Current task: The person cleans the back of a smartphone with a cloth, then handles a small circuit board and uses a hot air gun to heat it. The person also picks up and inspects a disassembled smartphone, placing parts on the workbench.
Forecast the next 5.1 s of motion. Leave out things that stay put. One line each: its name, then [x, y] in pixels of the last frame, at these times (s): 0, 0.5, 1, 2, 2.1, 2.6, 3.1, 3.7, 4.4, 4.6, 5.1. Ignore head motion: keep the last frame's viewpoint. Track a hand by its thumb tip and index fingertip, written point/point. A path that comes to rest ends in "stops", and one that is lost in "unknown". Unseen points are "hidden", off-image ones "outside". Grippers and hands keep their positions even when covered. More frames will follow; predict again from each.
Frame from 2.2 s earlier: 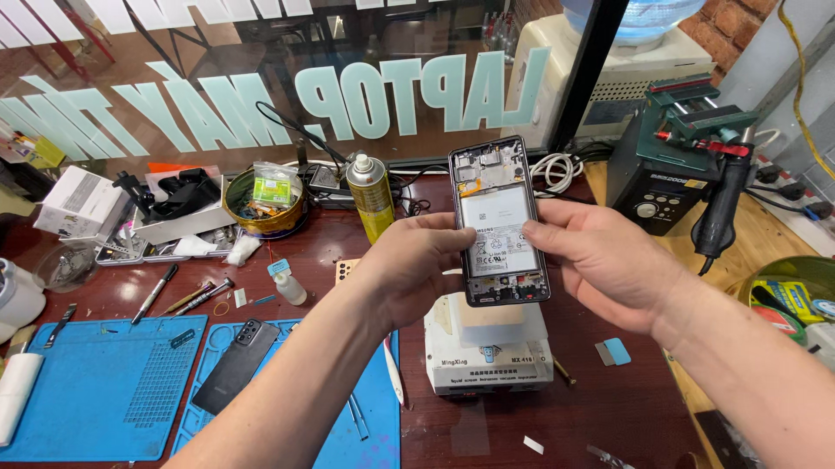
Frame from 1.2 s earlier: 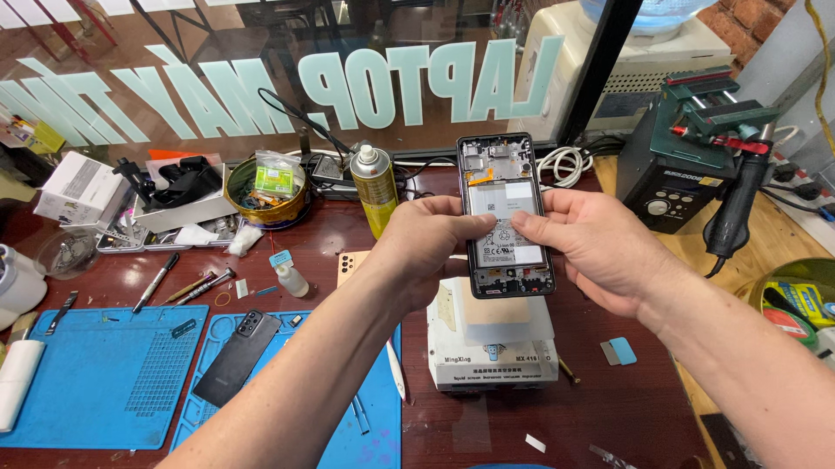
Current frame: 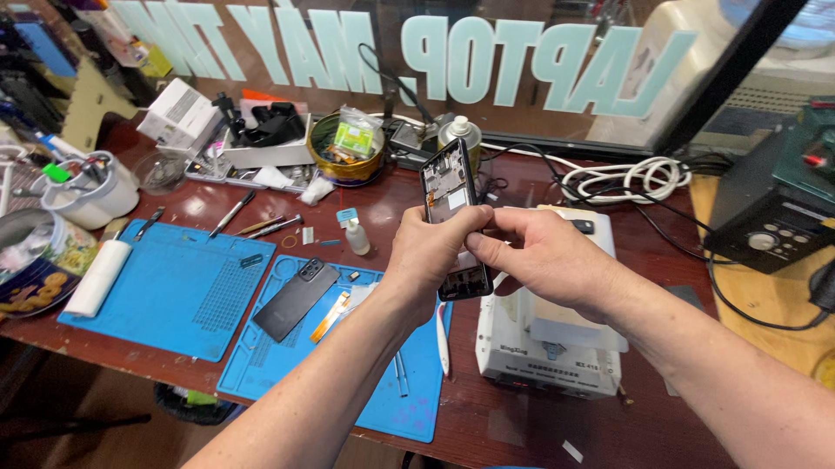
disassembled smartphone frame with battery: [453, 215] [363, 268] [356, 307] [290, 287] [298, 301] [305, 307] stops
small blue circuit board: hidden hidden hidden [584, 246] [582, 246] [586, 255] [620, 259] [587, 287] [597, 284] stops
left hand: [484, 215]/[480, 220] [383, 279]/[352, 264] [360, 331]/[336, 297] [310, 300]/[269, 284] [317, 274]/[286, 258] [579, 253]/[572, 231] [607, 262]/[602, 251] [559, 282]/[561, 266] [560, 302]/[578, 288] [558, 306]/[575, 292] [564, 282]/[569, 265]
right hand: [470, 240]/[458, 245] [510, 212]/[505, 197] [553, 208]/[548, 189] [605, 252]/[609, 233] [598, 259]/[605, 240] [602, 258]/[600, 261] [637, 257]/[624, 248] [593, 282]/[591, 273] [590, 294]/[588, 273] [589, 297]/[587, 276] [603, 238]/[603, 211]

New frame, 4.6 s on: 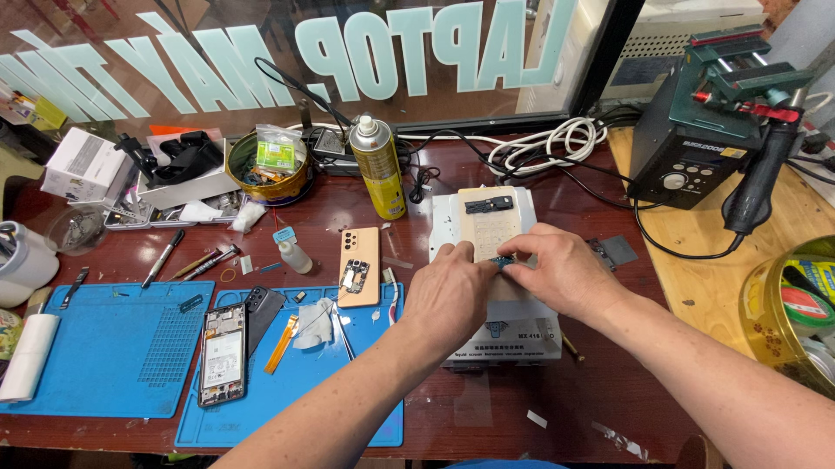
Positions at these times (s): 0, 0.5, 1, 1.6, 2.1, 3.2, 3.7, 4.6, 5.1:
black phone speaker module: [489, 205] [491, 205] [496, 218] [496, 217] [499, 219] [489, 221] stops
left hand: [477, 290]/[492, 272] [477, 265]/[480, 247] [472, 222]/[459, 192] [475, 243]/[485, 234] [474, 246]/[488, 229] [462, 234]/[483, 215] [495, 278]/[487, 256] [493, 270]/[490, 259] [492, 269]/[492, 264]
right hand: [507, 272]/[503, 252] [513, 211]/[509, 185] [516, 216]/[514, 203] [511, 211]/[514, 202] [502, 211]/[519, 210] [517, 268]/[508, 245] [519, 262]/[512, 253] stops

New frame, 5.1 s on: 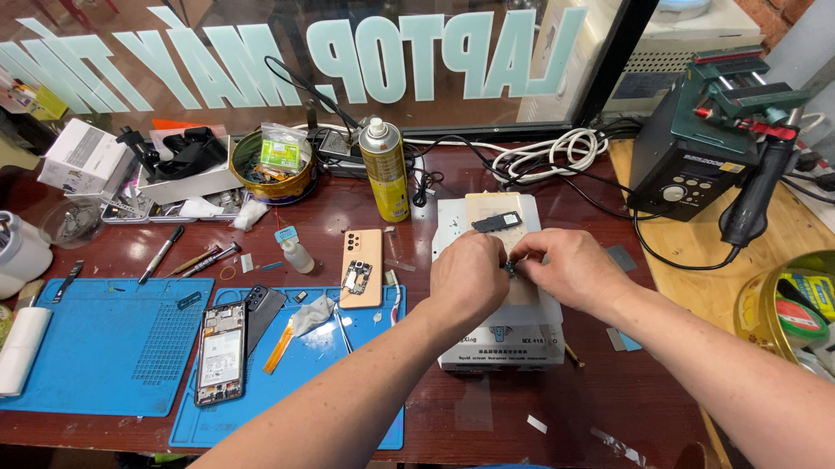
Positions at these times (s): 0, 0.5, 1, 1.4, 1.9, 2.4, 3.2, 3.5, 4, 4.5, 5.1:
left hand: [498, 272]/[498, 267] [495, 270]/[498, 264] [496, 274]/[493, 253] [484, 277]/[483, 256] [496, 314]/[500, 276] [474, 289]/[465, 270] [474, 302]/[469, 283] [478, 311]/[481, 289] [475, 295]/[481, 288] [477, 292]/[483, 290] [472, 294]/[463, 284]
right hand: [524, 263]/[514, 256] [523, 263]/[512, 255] [524, 264]/[516, 254] [523, 255]/[518, 245] [512, 268]/[548, 214] [507, 270]/[540, 214] [523, 250]/[539, 217] [528, 255]/[521, 244] [528, 258]/[519, 247] [525, 267]/[510, 250] [528, 233]/[520, 202]

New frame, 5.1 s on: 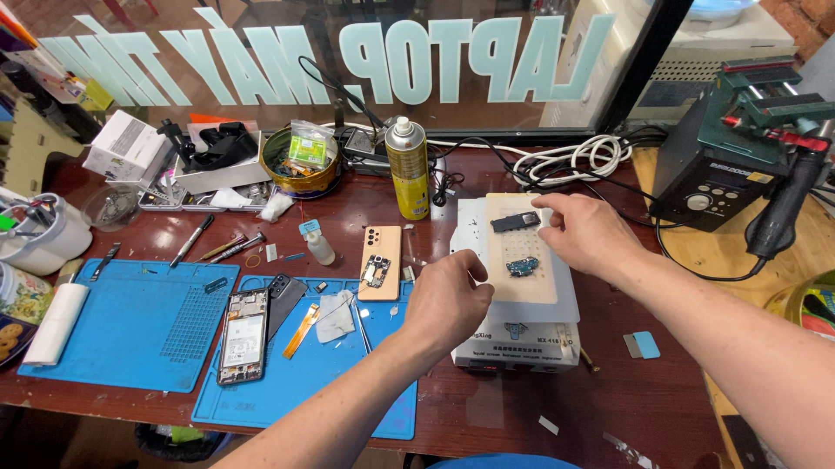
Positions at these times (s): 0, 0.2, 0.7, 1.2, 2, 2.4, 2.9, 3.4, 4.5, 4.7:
black hot air gun: [789, 198] [789, 198] [789, 198] [789, 198] [789, 198] [789, 198] [789, 198] [781, 168] [752, 73] [788, 89]
left hand: [486, 289]/[478, 279] [486, 293]/[479, 282] [518, 273]/[504, 251] [517, 278]/[507, 260] [521, 225]/[519, 215] [520, 217]/[516, 213] [527, 218]/[524, 209] [540, 217]/[538, 208] [642, 184]/[631, 156] [573, 196]/[548, 172]
right hand: [544, 233]/[538, 203] [535, 226]/[527, 195] [532, 264]/[525, 241] [537, 264]/[527, 244] [645, 223]/[636, 222] [651, 212]/[645, 209] [675, 215]/[673, 214] [738, 214]/[740, 212] [645, 136]/[636, 132] [653, 153]/[644, 153]

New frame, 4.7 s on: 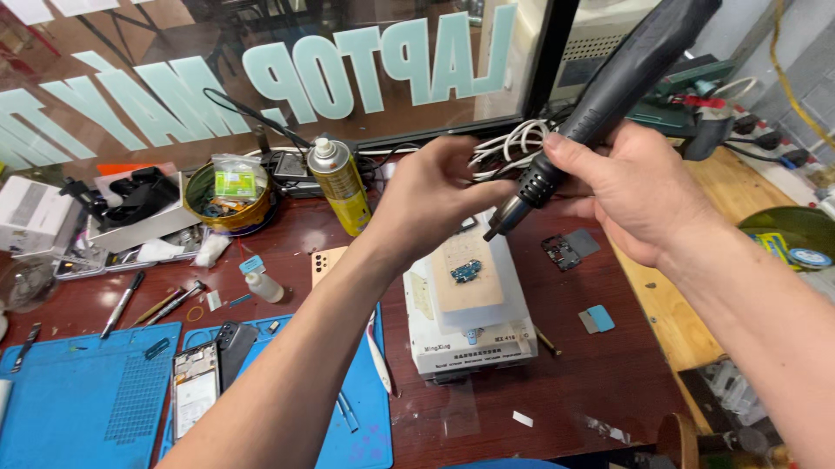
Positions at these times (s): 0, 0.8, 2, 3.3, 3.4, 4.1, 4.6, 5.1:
black hot air gun: [604, 104] [586, 157] [585, 163] [597, 168] [603, 166] [607, 166] [606, 157] [609, 158]
left hand: [495, 197]/[470, 174] [446, 277]/[441, 255] [433, 278]/[428, 257] [384, 258]/[387, 247] [372, 262]/[376, 253] [418, 287]/[425, 275] [423, 289]/[430, 281] [424, 287]/[422, 272]
right hand: [558, 144]/[552, 145] [544, 187]/[554, 176] [547, 180]/[556, 172] [531, 193]/[542, 186] [541, 187]/[550, 182] [558, 176]/[567, 172] [555, 177]/[565, 169] [552, 182]/[563, 171]

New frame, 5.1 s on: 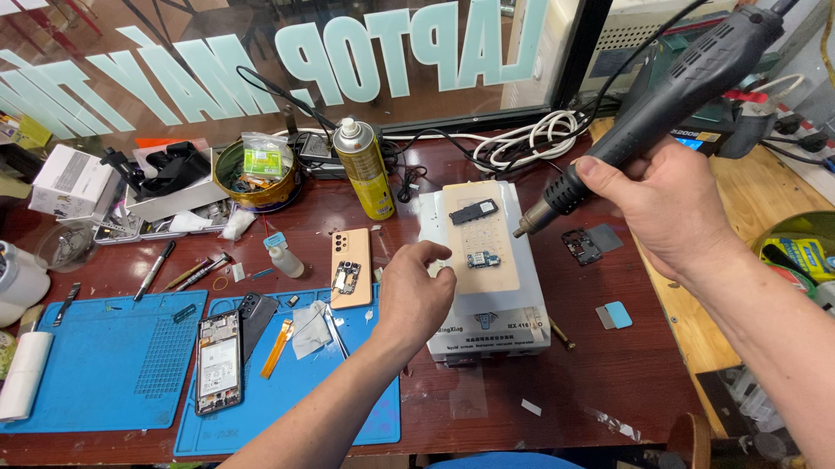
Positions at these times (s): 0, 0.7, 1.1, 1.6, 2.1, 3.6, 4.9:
black hot air gun: [651, 117] [674, 118] [684, 117] [667, 122] [660, 127] [709, 92] [695, 86]
left hand: [444, 269]/[443, 255] [505, 301]/[486, 246] [491, 293]/[474, 257] [420, 248]/[419, 254] [413, 246]/[417, 256] [467, 264]/[462, 253] [453, 242]/[448, 239]
right hand: [583, 169]/[596, 159] [614, 159]/[621, 157] [617, 160]/[624, 156] [602, 164]/[608, 163] [599, 169]/[603, 170] [664, 119]/[656, 117] [629, 126]/[637, 117]

